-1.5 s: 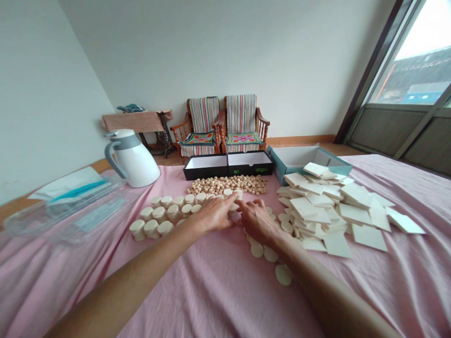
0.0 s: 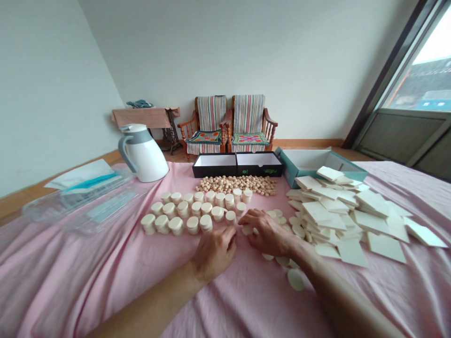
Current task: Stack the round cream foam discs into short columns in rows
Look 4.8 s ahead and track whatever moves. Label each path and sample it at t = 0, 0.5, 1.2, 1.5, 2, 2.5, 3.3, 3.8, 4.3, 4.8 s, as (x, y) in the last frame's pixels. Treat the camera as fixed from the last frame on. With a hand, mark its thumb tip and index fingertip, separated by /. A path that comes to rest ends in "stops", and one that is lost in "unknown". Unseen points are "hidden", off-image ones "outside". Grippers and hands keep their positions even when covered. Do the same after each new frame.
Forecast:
round cream foam disc: (247, 229) (237, 214) (217, 210) stops
left hand: (231, 240)/(235, 242) (219, 223)/(221, 226) (199, 210)/(205, 209) (199, 211)/(204, 210) (207, 213)/(212, 211) (215, 211)/(216, 210) (214, 211)/(218, 212) (214, 232)/(219, 237) (197, 222)/(205, 213) (208, 222)/(214, 215)
right hand: (253, 234)/(240, 226) (237, 213)/(233, 213) (227, 211)/(227, 211) (228, 207)/(227, 208) (251, 226)/(248, 229) (248, 227)/(241, 227) (245, 227)/(236, 226) (249, 222)/(242, 223) (251, 222)/(243, 223) (248, 227)/(241, 226)

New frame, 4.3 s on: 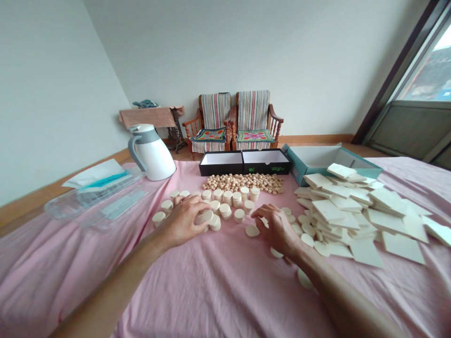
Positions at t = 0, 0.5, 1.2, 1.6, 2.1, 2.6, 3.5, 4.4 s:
round cream foam disc: hidden (263, 226) (254, 228) (249, 222) (223, 203) stops
round cream foam disc: (252, 230) (252, 230) (252, 230) (252, 230) (252, 230) (253, 229) (238, 211) (236, 212)
left hand: (206, 219)/(213, 211) (217, 219)/(223, 213) (235, 245)/(239, 248) (233, 246)/(237, 248) stops
right hand: (259, 220)/(252, 220) (257, 225)/(250, 223) (255, 232)/(248, 223) (250, 227)/(243, 219) (227, 208)/(219, 198) (255, 230)/(254, 225) (241, 213)/(238, 210) (254, 221)/(246, 221)

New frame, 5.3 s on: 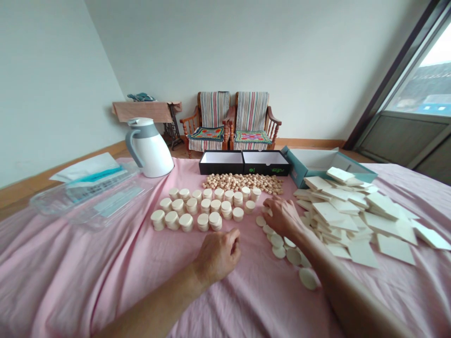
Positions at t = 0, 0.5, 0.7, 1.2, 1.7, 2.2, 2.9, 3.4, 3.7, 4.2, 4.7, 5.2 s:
round cream foam disc: (267, 210) (258, 207) (255, 206) (247, 203) stops
round cream foam disc: (261, 221) (261, 221) (261, 221) (261, 221) (261, 220) (260, 220) (239, 210) (237, 210) (237, 210) hidden hidden hidden
round cream foam disc: hidden hidden hidden hidden hidden hidden hidden (267, 213) (267, 213) (241, 208) stops
right hand: (266, 211)/(265, 210) (262, 207)/(255, 204) (265, 215)/(256, 219) (260, 217)/(250, 216) (259, 214)/(250, 214) (263, 224)/(262, 220) (240, 212)/(243, 209) (269, 200)/(265, 203) (270, 217)/(268, 213) (243, 211)/(242, 208) (262, 202)/(258, 203) (281, 227)/(271, 219)

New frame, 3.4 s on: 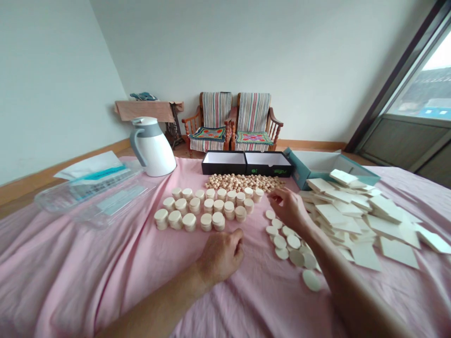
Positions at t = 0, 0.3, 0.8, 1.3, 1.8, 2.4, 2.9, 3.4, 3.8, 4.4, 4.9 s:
round cream foam disc: (270, 214) (270, 214) (244, 208) stops
round cream foam disc: hidden hidden hidden hidden (277, 224) (259, 216) (235, 229) (235, 229) (235, 229) hidden hidden
round cream foam disc: hidden hidden hidden hidden hidden hidden hidden (269, 228) (243, 228) (236, 227) (234, 227)
left hand: (237, 247)/(240, 249) (236, 246)/(240, 248) (238, 246)/(241, 249) (237, 247)/(240, 250) (236, 246)/(240, 248) (241, 260)/(244, 261) (241, 271)/(239, 275) (232, 249)/(236, 249) (229, 247)/(234, 247) (225, 247)/(233, 241) (225, 246)/(233, 241)
right hand: (272, 201)/(269, 204) (273, 218)/(271, 214) (247, 211)/(245, 208) (266, 203)/(261, 204) (284, 228)/(274, 220) (263, 221)/(258, 216) (249, 225)/(240, 221) (271, 232)/(267, 229) (243, 231)/(244, 229) (249, 233)/(244, 237) (283, 222)/(274, 216)

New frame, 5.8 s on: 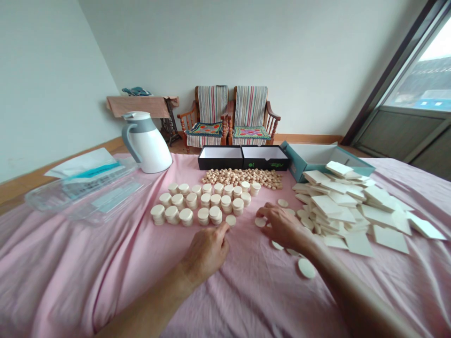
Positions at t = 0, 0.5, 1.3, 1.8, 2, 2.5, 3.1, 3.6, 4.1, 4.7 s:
round cream foam disc: (261, 222) (232, 219) (230, 219) (230, 219) (230, 219) (230, 219) hidden hidden hidden hidden
round cream foam disc: hidden hidden (273, 229) (270, 229) (268, 229) (254, 228) (230, 218) stops
right hand: (268, 226)/(261, 222) (238, 226)/(233, 218) (271, 230)/(269, 227) (274, 228)/(271, 224) (269, 231)/(265, 227) (259, 234)/(252, 230) (248, 215)/(248, 211) (288, 262)/(273, 228) (271, 211)/(265, 205) (300, 242)/(290, 226)

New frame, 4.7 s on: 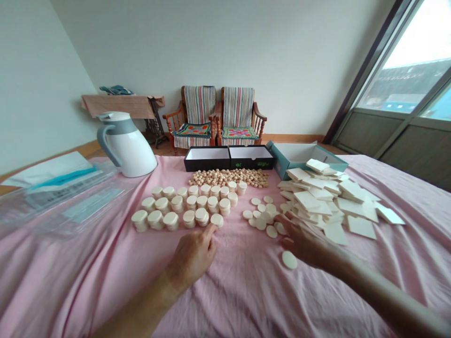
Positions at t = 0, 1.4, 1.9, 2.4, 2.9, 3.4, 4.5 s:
round cream foam disc: hidden (259, 200) (217, 218) (218, 217) (218, 217) hidden hidden
round cream foam disc: hidden hidden hidden (254, 214) (241, 211) (218, 217) (218, 217)
left hand: (212, 239)/(218, 232) (210, 240)/(218, 235) (209, 240)/(215, 235) (205, 239)/(213, 229) (207, 240)/(215, 227) (209, 240)/(216, 223) (208, 239)/(213, 235)
right hand: (284, 237)/(275, 223) (257, 203)/(254, 198) (219, 221)/(220, 216) (249, 215)/(246, 211) (242, 216)/(239, 212) (224, 216)/(224, 213) (258, 232)/(252, 225)

